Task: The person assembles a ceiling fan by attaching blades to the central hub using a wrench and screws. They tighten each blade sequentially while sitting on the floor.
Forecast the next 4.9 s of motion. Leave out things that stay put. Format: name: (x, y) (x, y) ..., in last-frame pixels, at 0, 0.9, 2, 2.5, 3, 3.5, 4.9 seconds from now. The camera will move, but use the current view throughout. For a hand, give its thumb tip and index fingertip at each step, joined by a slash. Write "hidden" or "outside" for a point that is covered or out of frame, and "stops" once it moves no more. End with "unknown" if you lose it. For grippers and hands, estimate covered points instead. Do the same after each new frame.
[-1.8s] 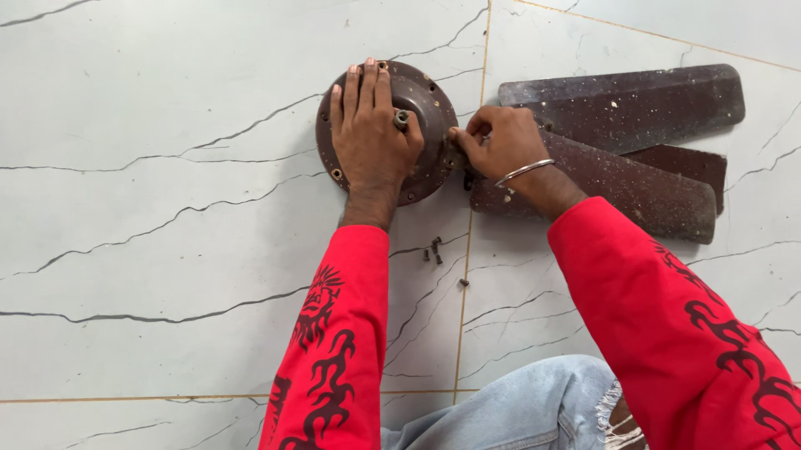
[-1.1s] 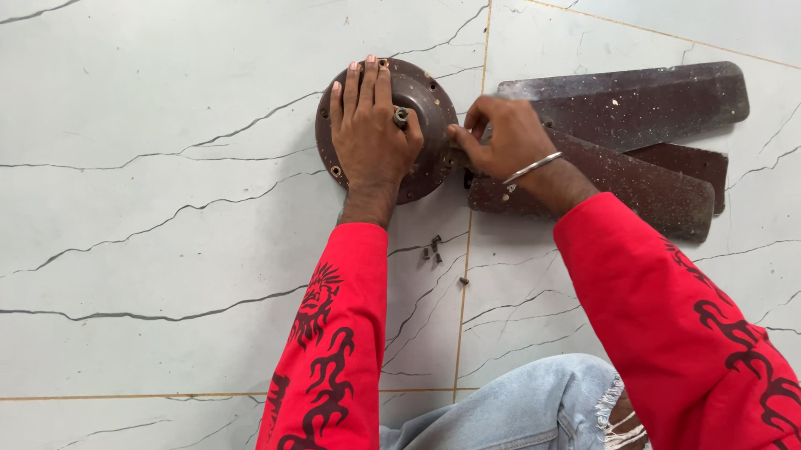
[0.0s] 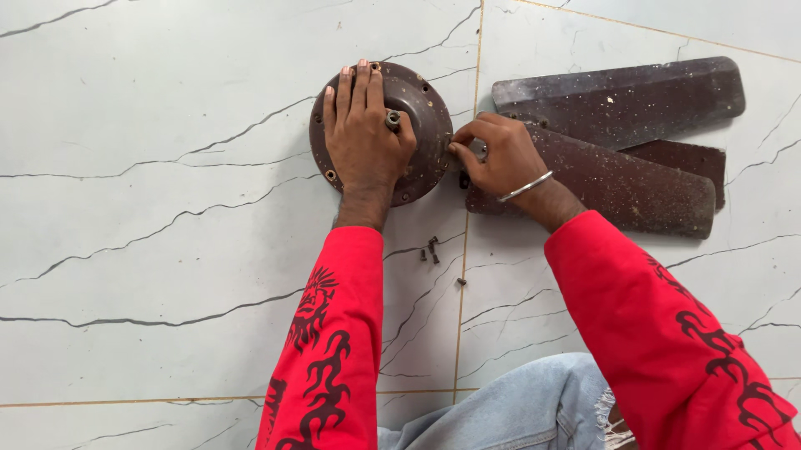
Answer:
round brown fan motor hub: (380, 134) (377, 130) (369, 170) (374, 169) (388, 173) (393, 179) (391, 169)
speckled brown fan blade: (592, 183) (592, 183) (592, 183) (592, 183) (592, 183) (592, 183) (604, 227)
left hand: (391, 114)/(372, 70) (382, 110)/(367, 66) (359, 140)/(379, 109) (366, 130)/(385, 109) (386, 133)/(402, 139) (389, 149)/(401, 127) (392, 146)/(401, 118)
right hand: (455, 148)/(459, 143) (481, 234)/(472, 226) (507, 220)/(492, 220) (461, 231)/(437, 188) (469, 227)/(442, 185) (479, 202)/(465, 189) (484, 201)/(485, 178)

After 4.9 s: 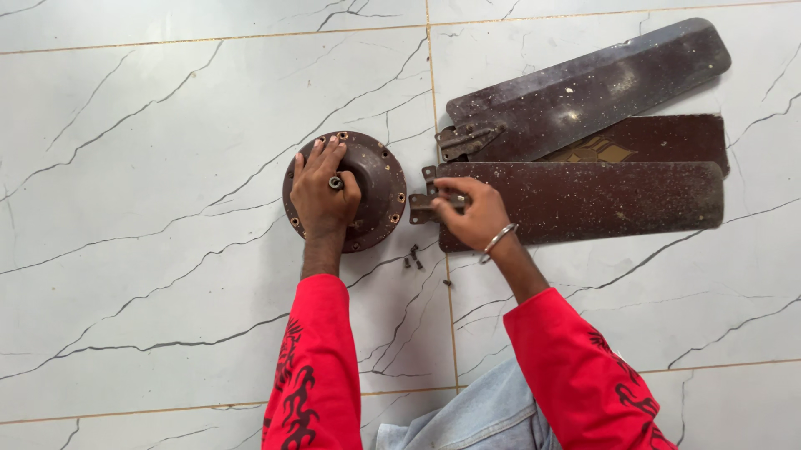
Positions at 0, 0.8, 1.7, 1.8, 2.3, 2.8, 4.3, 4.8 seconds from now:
speckled brown fan blade: (573, 201) (548, 208) (552, 226) (547, 225) (552, 224) stops
left hand: (338, 172)/(344, 144) (339, 172)/(342, 145) (373, 174)/(333, 143) (373, 174)/(337, 142) (372, 175)/(326, 148) (378, 182)/(338, 147) (392, 202)/(324, 154) (392, 209)/(329, 152)
right hand: (435, 202)/(434, 180) (389, 234)/(396, 189) (396, 227)/(409, 188) (397, 229)/(408, 187) (402, 221)/(415, 181) (402, 223)/(414, 185) stops

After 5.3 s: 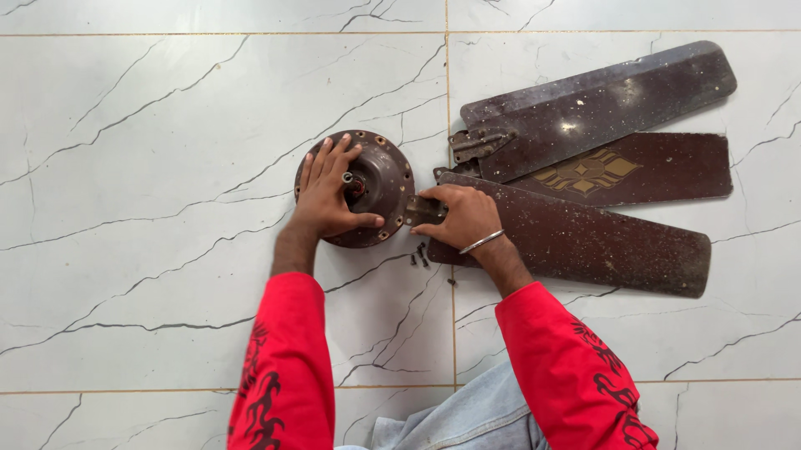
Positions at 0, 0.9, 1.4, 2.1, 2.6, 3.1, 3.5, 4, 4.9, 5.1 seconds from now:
left hand: (381, 229)/(360, 148) (386, 202)/(366, 153) (388, 170)/(343, 156) (383, 208)/(345, 159) (383, 207)/(347, 164) (390, 205)/(346, 161) (405, 198)/(343, 159) (409, 198)/(345, 158) (414, 201)/(344, 160) (416, 207)/(345, 160)

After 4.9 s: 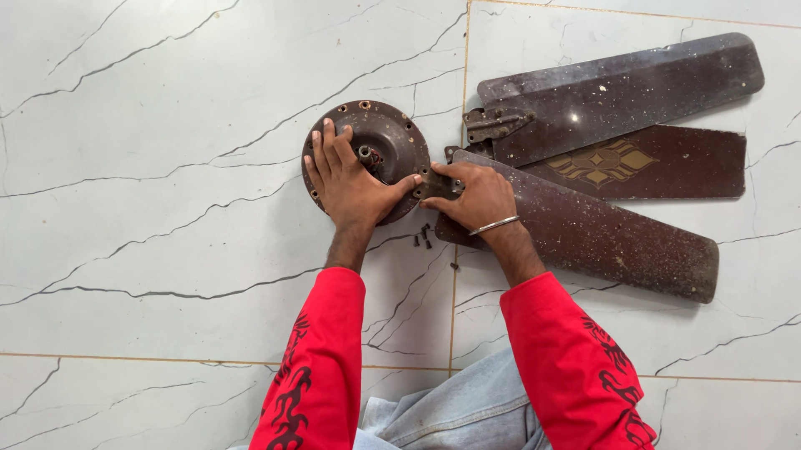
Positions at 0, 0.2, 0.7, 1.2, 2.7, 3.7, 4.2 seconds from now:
speckled brown fan blade: (576, 230) (577, 229) (576, 229) (575, 227) (560, 235) (562, 240) (571, 243)
right hand: (422, 205)/(436, 166) (422, 206)/(437, 167) (422, 205)/(437, 166) (424, 205)/(438, 165) (433, 170)/(432, 165) stops

